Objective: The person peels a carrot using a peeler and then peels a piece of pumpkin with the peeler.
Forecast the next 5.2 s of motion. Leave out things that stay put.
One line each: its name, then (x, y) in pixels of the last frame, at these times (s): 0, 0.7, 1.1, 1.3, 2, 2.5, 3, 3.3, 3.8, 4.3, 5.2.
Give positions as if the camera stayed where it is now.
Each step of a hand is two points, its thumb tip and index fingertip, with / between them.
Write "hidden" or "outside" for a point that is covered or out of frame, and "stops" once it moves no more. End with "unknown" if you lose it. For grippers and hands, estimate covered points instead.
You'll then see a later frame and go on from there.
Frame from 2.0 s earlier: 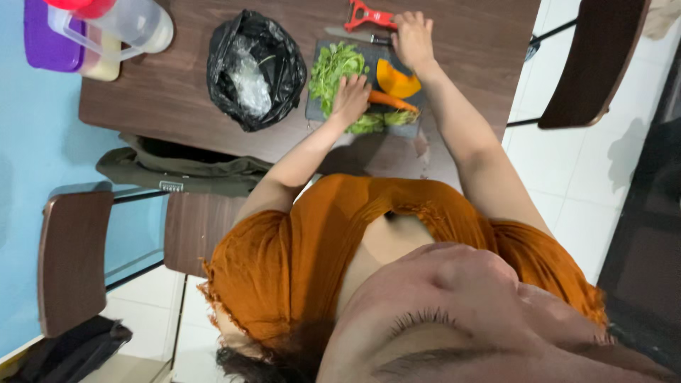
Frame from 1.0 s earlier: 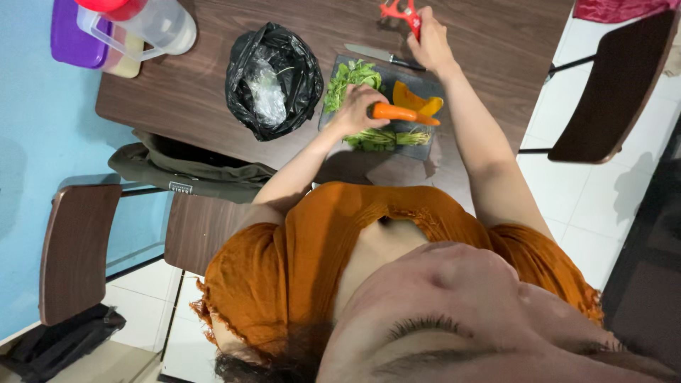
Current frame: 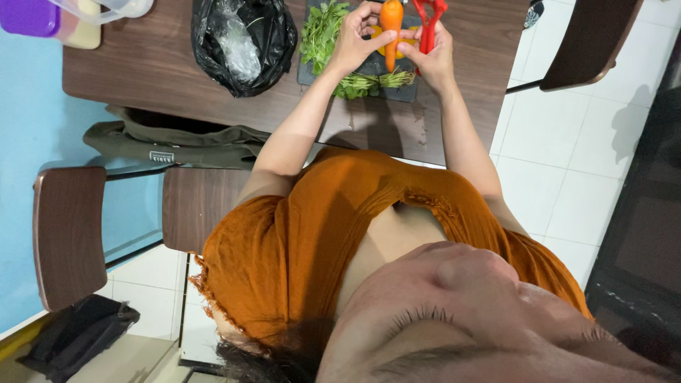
orange carrot: (392, 30) (277, 38) (239, 39) (241, 37) (255, 28) (322, 61) (326, 55) (337, 40) (357, 41) (396, 28) (416, 34)
red peeler: (429, 19) (380, 24) (324, 8) outside (373, 6) (470, 48) (462, 54) (458, 40) (438, 28) (458, 32) (447, 44)
pumpkin wedge: (395, 46) (395, 46) (395, 46) (395, 46) (395, 46) (395, 46) (395, 46) (395, 46) (409, 35) (373, 10) (373, 10)
left hand: (393, 34)/(391, 15) (269, 11)/(260, 5) (240, 16)/(231, 10) (242, 13)/(227, 5) (269, 29)/(254, 22) (330, 64)/(326, 54) (332, 62)/(324, 48) (349, 46)/(342, 34) (378, 38)/(370, 33) (408, 35)/(407, 16) (418, 42)/(416, 31)
right hand: (401, 45)/(419, 34) (381, 39)/(393, 33) (319, 13)/(330, 11) (300, 4)/outside (363, 19)/(376, 17) (454, 59)/(458, 60) (445, 66)/(450, 65) (432, 52)/(444, 57) (413, 40)/(428, 44) (447, 37)/(463, 44) (432, 59)/(465, 70)

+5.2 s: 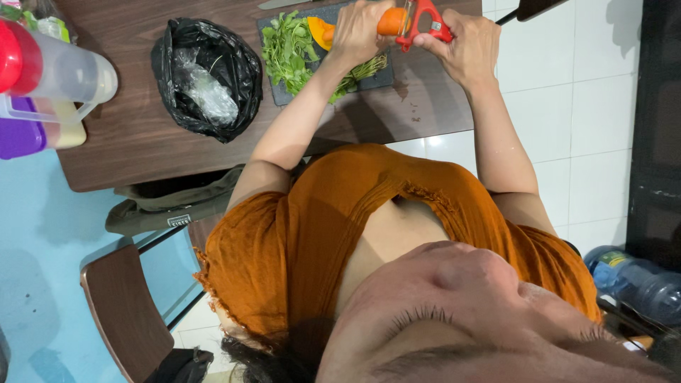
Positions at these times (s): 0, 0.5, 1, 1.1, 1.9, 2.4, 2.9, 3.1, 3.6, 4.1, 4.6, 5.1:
orange carrot: (387, 22) (388, 21) (389, 19) (388, 20) (389, 15) (386, 14) (388, 13) (391, 13) (393, 11) (393, 11) (399, 7) (389, 42)
red peeler: (425, 22) (427, 22) (426, 21) (426, 23) (426, 20) (423, 19) (425, 17) (429, 17) (431, 18) (430, 17) (428, 16) (417, 47)
left hand: (392, 29)/(386, 20) (384, 29)/(392, 5) (384, 27)/(390, 5) (385, 29)/(392, 8) (385, 22)/outside (390, 18)/(385, 12) (395, 16)/(389, 6) (403, 15)/(395, 3) (399, 10)/(391, 1) (406, 14)/outside (405, 11)/outside (393, 49)/(392, 28)
right hand: (412, 46)/(453, 43) (415, 47)/(447, 40) (412, 43)/(447, 46) (414, 45)/(447, 45) (412, 41)/(446, 45) (410, 37)/(443, 43) (412, 34)/(444, 42) (416, 37)/(448, 44) (418, 34)/(451, 45) (419, 32)/(451, 46) (428, 19)/(445, 47) (423, 45)/(430, 73)

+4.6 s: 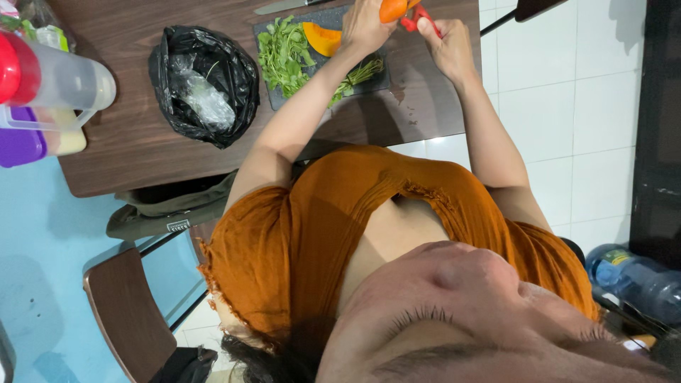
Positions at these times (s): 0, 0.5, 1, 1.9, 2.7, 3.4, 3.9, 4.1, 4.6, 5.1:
orange carrot: (390, 11) (383, 45) (388, 35) (359, 70) (358, 75) (325, 95) (300, 92) (301, 91) (301, 84) (304, 85)
red peeler: (418, 19) (411, 49) (404, 71) (377, 90) (377, 98) (394, 57) (395, 52) (396, 53) (395, 53) (368, 78)
left hand: (396, 15)/outside (387, 52)/(386, 31) (391, 46)/(385, 29) (375, 82)/(356, 65) (362, 81)/(351, 67) (334, 100)/(327, 93) (310, 97)/(298, 92) (311, 97)/(298, 91) (312, 94)/(295, 86) (324, 88)/(310, 88)
right hand: (418, 21)/(437, 48) (416, 47)/(425, 75) (405, 67)/(420, 92) (371, 106)/(395, 91) (372, 114)/(394, 97) (385, 75)/(395, 72) (385, 74)/(396, 69) (385, 72)/(396, 68) (384, 71)/(395, 68) (360, 92)/(376, 87)

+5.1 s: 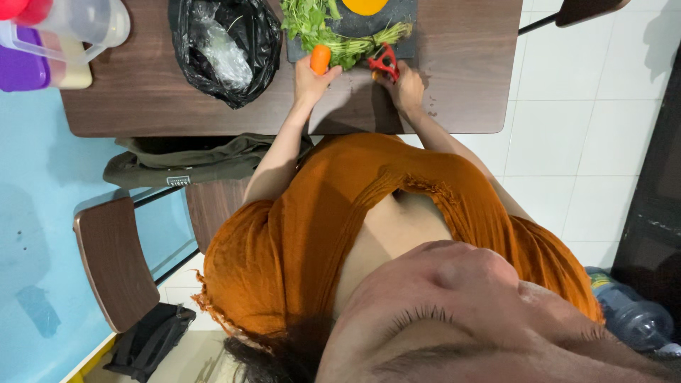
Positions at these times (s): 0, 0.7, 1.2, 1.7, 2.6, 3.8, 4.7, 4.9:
orange carrot: (320, 61) (381, 37) (386, 20) (391, 25) (384, 26) stops
red peeler: (386, 64) (415, 28) (420, 29) (418, 31) (413, 30) (415, 35) (414, 32) (412, 30)
left hand: (340, 67)/(326, 65) (373, 15)/(396, 3) (373, 16)/outside (380, 14)/(392, 13) (375, 1)/(385, 19) (375, 1)/(378, 19) outside/(372, 21) outside/(378, 33)
right hand: (376, 78)/(392, 75) (423, 41)/(419, 47) (424, 40)/(423, 46) (423, 41)/(429, 43) (418, 41)/(425, 50) (417, 45)/(431, 62) (418, 41)/(424, 54) (419, 40)/(420, 46)

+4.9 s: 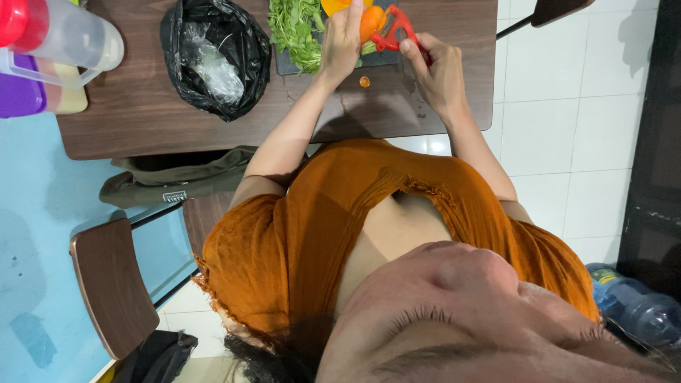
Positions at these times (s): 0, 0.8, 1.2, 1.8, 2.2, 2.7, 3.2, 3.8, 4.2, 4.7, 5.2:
orange carrot: (369, 24) (368, 36) (360, 49) (362, 47) (362, 50) (361, 75) (357, 80) (357, 76) (356, 86) (342, 93) (352, 35)
red peeler: (397, 31) (391, 36) (389, 37) (389, 35) (388, 44) (379, 75) (373, 79) (374, 77) (374, 90) (376, 92) (388, 40)
left hand: (355, 1)/(365, 36) (357, 15)/(371, 45) (359, 17)/(375, 44) (357, 17)/(378, 42) (357, 23)/(373, 48) (353, 58)/(349, 72) (346, 67)/(354, 90) (344, 69)/(348, 86) (343, 70)/(347, 88) (338, 70)/(342, 99) (340, 13)/outside
right hand: (404, 41)/(406, 47) (401, 40)/(408, 62) (400, 40)/(403, 61) (400, 38)/(402, 62) (399, 46)/(394, 67) (389, 74)/(381, 95) (382, 77)/(377, 98) (382, 76)/(377, 97) (381, 88)/(374, 109) (385, 89)/(379, 111) (384, 62)/(390, 34)

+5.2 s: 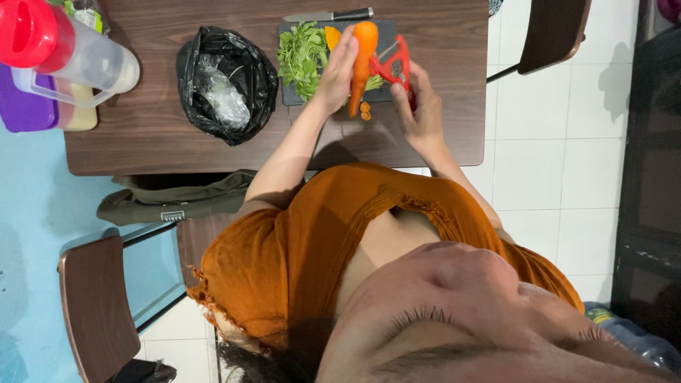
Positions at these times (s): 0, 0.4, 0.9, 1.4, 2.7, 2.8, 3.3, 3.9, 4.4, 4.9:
orange carrot: (362, 62) (378, 55) (381, 55) (385, 53) (350, 74) (348, 74) (347, 38) (384, 53) (387, 55) (356, 40)
red peeler: (397, 65) (406, 45) (408, 43) (409, 41) (376, 117) (375, 117) (386, 125) (413, 48) (410, 46) (385, 96)
left hand: (353, 42)/(362, 22) (375, 33)/(391, 14) (376, 28)/(396, 12) (379, 26)/(396, 9) (334, 57)/(333, 50) (330, 54)/(327, 47) (325, 13)/(348, 10) (371, 31)/(394, 16) (372, 29)/(394, 13) (327, 14)/(350, 10)
right hand: (392, 84)/(399, 60) (403, 68)/(418, 41) (404, 65)/(419, 38) (406, 62)/(423, 29) (377, 128)/(380, 124) (377, 129)/(381, 122) (393, 119)/(375, 130) (412, 70)/(434, 44) (411, 71)/(432, 44) (385, 109)/(398, 90)

